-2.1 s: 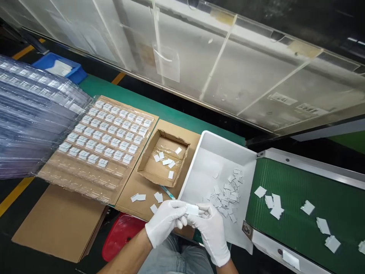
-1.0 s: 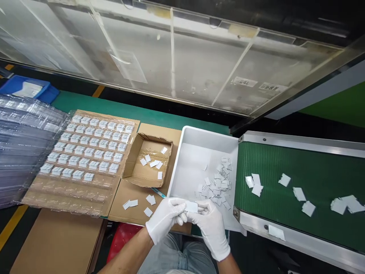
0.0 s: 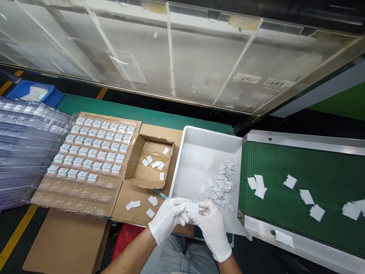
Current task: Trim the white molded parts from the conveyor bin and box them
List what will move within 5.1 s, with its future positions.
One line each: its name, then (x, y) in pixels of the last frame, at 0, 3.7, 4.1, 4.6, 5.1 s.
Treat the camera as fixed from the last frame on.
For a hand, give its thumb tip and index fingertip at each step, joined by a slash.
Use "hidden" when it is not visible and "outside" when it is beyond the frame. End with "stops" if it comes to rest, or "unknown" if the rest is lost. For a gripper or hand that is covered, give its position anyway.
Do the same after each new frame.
white molded plastic part: (155, 202) (155, 202) (155, 199) (137, 214) (142, 208)
left hand: (190, 204)/(194, 206) (114, 215)/(118, 212) (118, 214)/(124, 210) (133, 217)/(138, 210) (138, 211)/(143, 205)
right hand: (188, 215)/(195, 207) (161, 196)/(162, 194) (156, 201)/(154, 201) (139, 218)/(143, 207) (139, 213)/(148, 199)

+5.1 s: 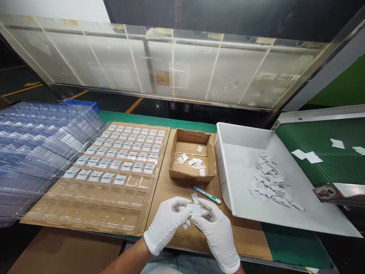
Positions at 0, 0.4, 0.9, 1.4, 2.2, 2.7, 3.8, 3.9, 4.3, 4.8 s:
white molded plastic part: (179, 212) (179, 212) (179, 212) (179, 212) (179, 212) (179, 212) (179, 212) (179, 212) (185, 210) (190, 214)
white molded plastic part: (194, 209) (197, 195) (189, 194) (185, 194) (184, 199) (183, 203) hidden hidden hidden hidden
left hand: (193, 210)/(192, 206) (196, 194)/(194, 189) (187, 193)/(186, 184) (183, 193)/(180, 184) (177, 196)/(180, 192) (178, 199)/(180, 197) (184, 204)/(183, 203) (180, 217)/(177, 213) (184, 210)/(181, 212) (193, 218)/(191, 206)
right hand: (192, 216)/(195, 199) (195, 200)/(198, 187) (186, 199)/(190, 188) (181, 200)/(186, 190) (181, 205)/(185, 196) (179, 209)/(184, 201) (201, 211)/(200, 209) (200, 207)/(198, 209) (197, 205)/(194, 207) (193, 206)/(194, 211)

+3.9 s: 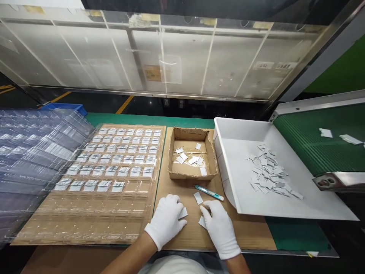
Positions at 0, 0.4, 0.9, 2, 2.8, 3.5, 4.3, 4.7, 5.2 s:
white molded plastic part: (183, 213) (189, 211) (194, 218) (192, 216) hidden hidden hidden hidden hidden
white molded plastic part: (198, 198) (198, 198) (198, 198) (198, 198) (197, 197) (195, 219) (194, 218) (194, 217) (196, 222)
left hand: (184, 219)/(180, 215) (188, 211)/(184, 213) (199, 221)/(195, 208) (193, 225)/(189, 209) (185, 191)/(188, 186) (194, 214)/(196, 225) (190, 213)/(196, 223) (190, 213)/(196, 221) (191, 216)/(199, 214)
right hand: (203, 207)/(202, 208) (201, 206)/(198, 208) (198, 210)/(198, 213) (191, 224)/(192, 209) (198, 197)/(198, 201) (195, 223)/(196, 214) (194, 224)/(196, 215) (195, 222)/(197, 212) (193, 230)/(196, 219)

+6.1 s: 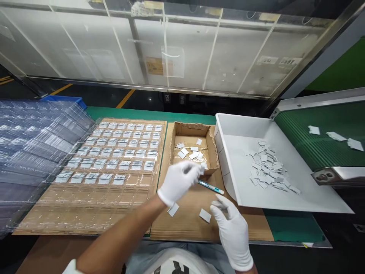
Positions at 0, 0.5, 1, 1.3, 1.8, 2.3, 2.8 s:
white molded plastic part: (205, 215) (204, 212) (196, 214) (196, 215) (196, 215) hidden hidden
left hand: (198, 167)/(201, 172) (197, 209)/(199, 205) (198, 209)/(199, 215) (193, 208)/(198, 210) (192, 208)/(198, 211) unknown
right hand: (211, 205)/(213, 196) (206, 215)/(205, 218) (196, 221)/(199, 210) (195, 221)/(198, 212) (195, 220)/(198, 213) (202, 213)/(207, 195) (193, 212)/(194, 207)

